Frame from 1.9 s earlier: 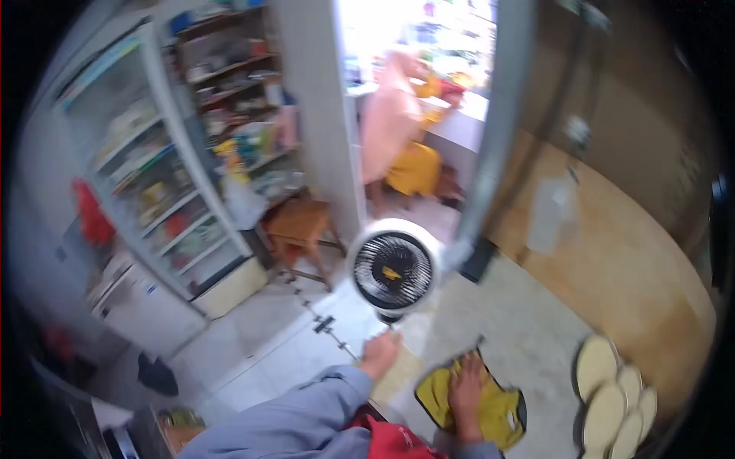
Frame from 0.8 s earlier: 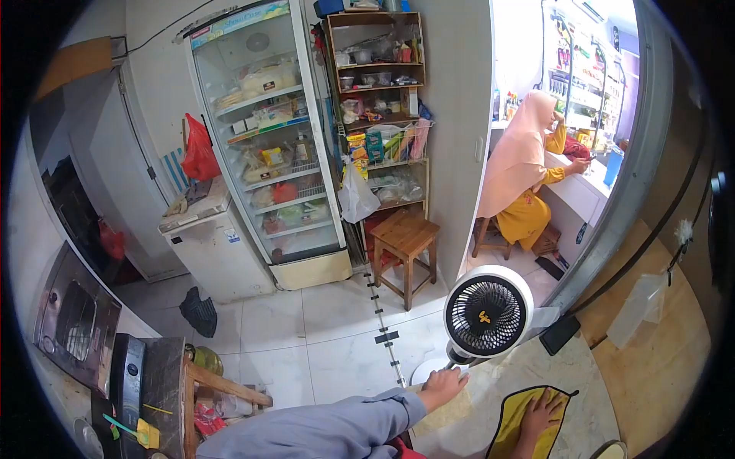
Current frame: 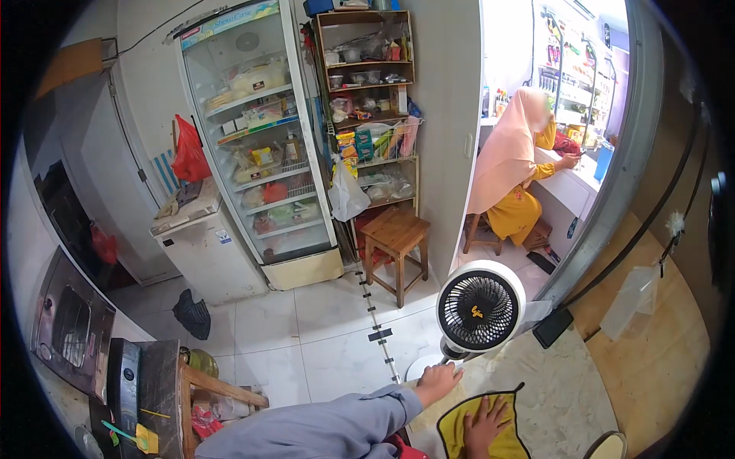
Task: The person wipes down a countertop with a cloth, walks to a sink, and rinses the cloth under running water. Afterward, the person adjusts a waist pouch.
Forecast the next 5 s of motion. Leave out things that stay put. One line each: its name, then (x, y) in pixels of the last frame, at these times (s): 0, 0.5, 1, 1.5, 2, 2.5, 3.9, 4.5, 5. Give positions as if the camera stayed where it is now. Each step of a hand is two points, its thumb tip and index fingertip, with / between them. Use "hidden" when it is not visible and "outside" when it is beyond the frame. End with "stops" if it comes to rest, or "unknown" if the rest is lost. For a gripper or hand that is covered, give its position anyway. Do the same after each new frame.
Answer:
yellow cloth with black trim: (480, 426) (463, 436) (537, 438) (501, 422) (528, 432) (534, 432) (511, 451) outside (491, 446)
right hand: (467, 415)/(489, 398) (440, 431)/(460, 411) (538, 423)/(555, 412) (495, 402)/(514, 389) (532, 421)/(547, 407) (535, 413)/(555, 405) (508, 447)/(524, 431) (487, 457)/(501, 442) (465, 445)/(479, 429)

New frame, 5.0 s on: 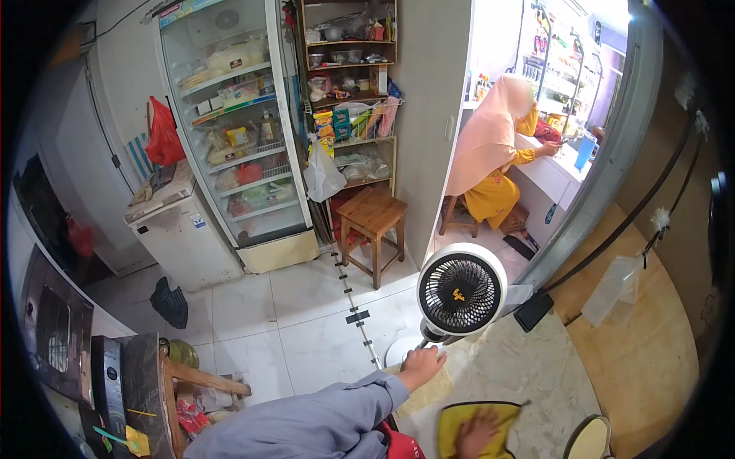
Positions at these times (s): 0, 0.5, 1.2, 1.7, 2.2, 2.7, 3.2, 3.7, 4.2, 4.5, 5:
yellow cloth with black trim: (478, 429) (534, 419) (534, 418) (452, 425) (487, 422) (541, 440) (466, 452) (502, 414) (528, 403) (498, 392) (515, 387)
right hand: (453, 429)/(466, 412) (521, 412)/(536, 403) (534, 408)/(546, 400) (442, 446)/(447, 426) (473, 421)/(492, 408) (552, 424)/(563, 422) (455, 442)/(465, 427) (480, 391)/(495, 376) (531, 368)/(545, 361) (469, 363)/(480, 346) (522, 350)/(533, 343)

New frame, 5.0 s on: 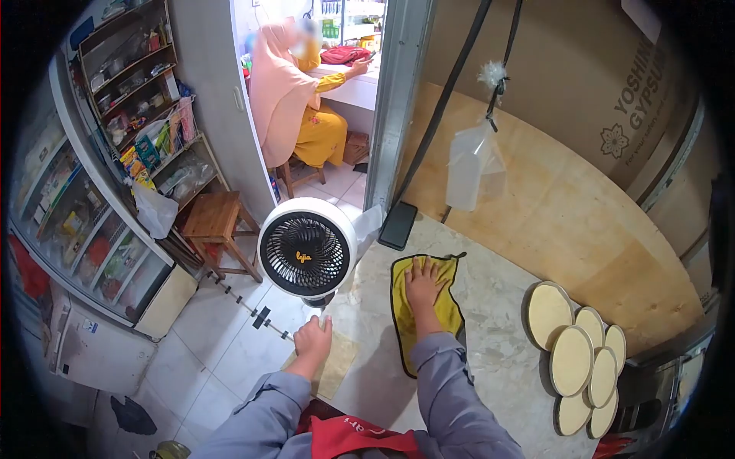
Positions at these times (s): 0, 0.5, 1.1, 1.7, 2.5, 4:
yellow cloth with black trim: (426, 308) (402, 345) (472, 372) (470, 414) (414, 410) (507, 402)
right hand: (407, 270)/(417, 257) (357, 342)/(350, 323) (447, 353)/(457, 343) (449, 413)/(452, 407) (380, 404)/(388, 384) (531, 359)/(540, 361)

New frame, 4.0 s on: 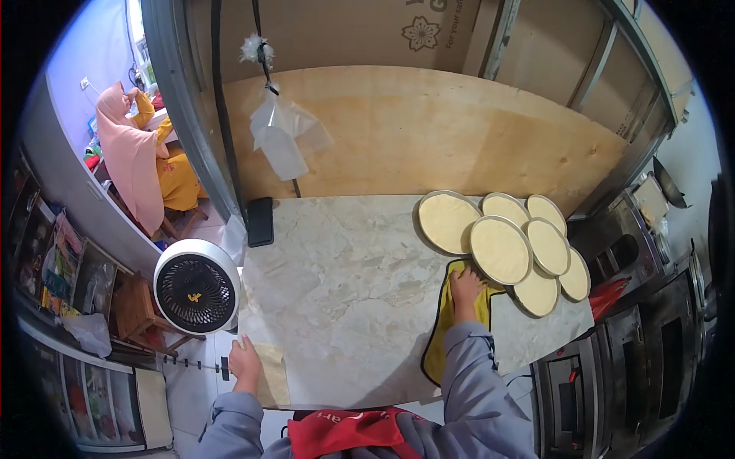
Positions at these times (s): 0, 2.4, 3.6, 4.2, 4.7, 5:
yellow cloth with black trim: (459, 319) (350, 344) (393, 319) (318, 295) (400, 317) (339, 284)
right hand: (455, 270)/(468, 267) (386, 297)/(398, 279) (407, 298)/(412, 277) (311, 341)/(299, 324) (391, 288)/(398, 266) (305, 314)/(302, 291)

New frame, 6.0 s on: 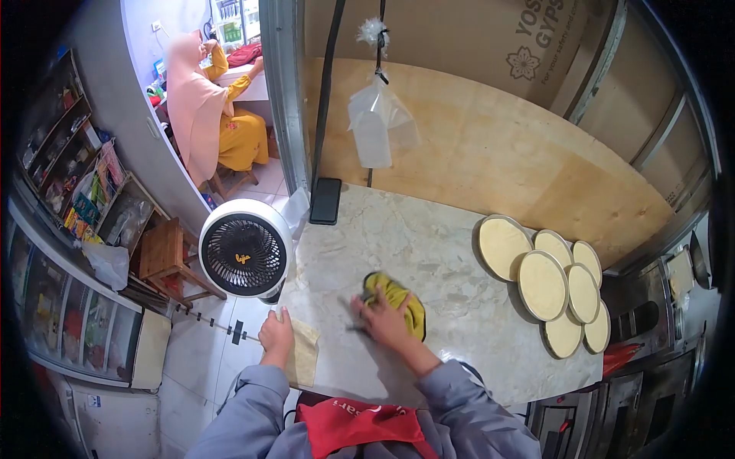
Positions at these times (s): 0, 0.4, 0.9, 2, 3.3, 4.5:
yellow cloth with black trim: (396, 304) (462, 329) (381, 309) (385, 296) (423, 339) (408, 353)
left hand: (284, 308)/(276, 319) (284, 308)/(276, 318) (284, 309)/(275, 318) (284, 308)/(276, 319) (284, 308)/(275, 317) (396, 345)/(385, 317)
right hand: (364, 323)/(358, 299) (419, 342)/(425, 320) (358, 290)/(356, 263) (329, 339)/(327, 312) (426, 360)/(452, 341) (438, 339)/(450, 318)

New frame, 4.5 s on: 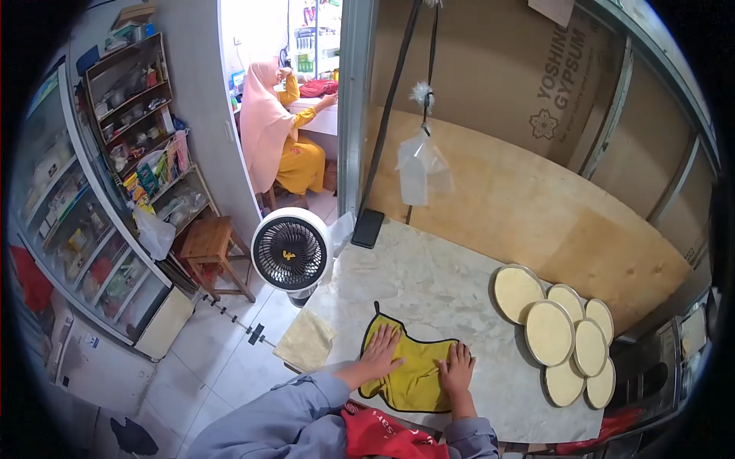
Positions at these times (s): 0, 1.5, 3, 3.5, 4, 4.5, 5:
yellow cloth with black trim: (411, 367) (410, 352) (386, 363) (445, 387) (407, 365) (422, 365) (498, 377)
left hand: (402, 357)/(398, 330) (381, 363)/(383, 336) (387, 370)/(387, 350) (430, 388)/(443, 369) (390, 360)/(399, 340) (409, 362)/(416, 337) (496, 380)/(497, 358)

